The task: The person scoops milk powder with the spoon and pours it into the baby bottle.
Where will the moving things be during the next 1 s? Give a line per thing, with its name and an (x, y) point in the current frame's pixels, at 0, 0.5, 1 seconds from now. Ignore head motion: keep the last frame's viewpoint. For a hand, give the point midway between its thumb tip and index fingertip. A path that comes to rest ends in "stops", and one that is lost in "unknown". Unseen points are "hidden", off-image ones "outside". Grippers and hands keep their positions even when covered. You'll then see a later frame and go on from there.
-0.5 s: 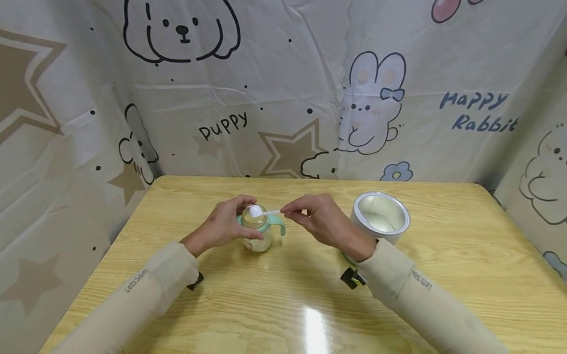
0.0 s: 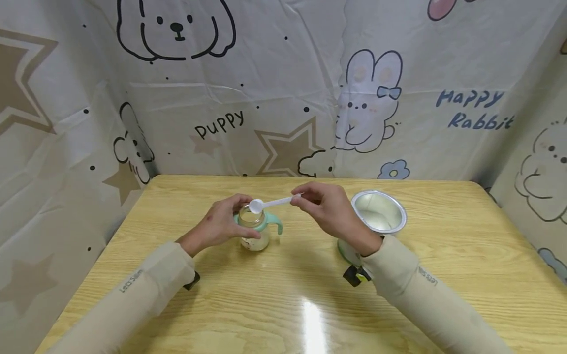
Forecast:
white plastic measuring spoon: (275, 203) (289, 195) (316, 191)
right hand: (292, 199) (312, 187) (338, 185)

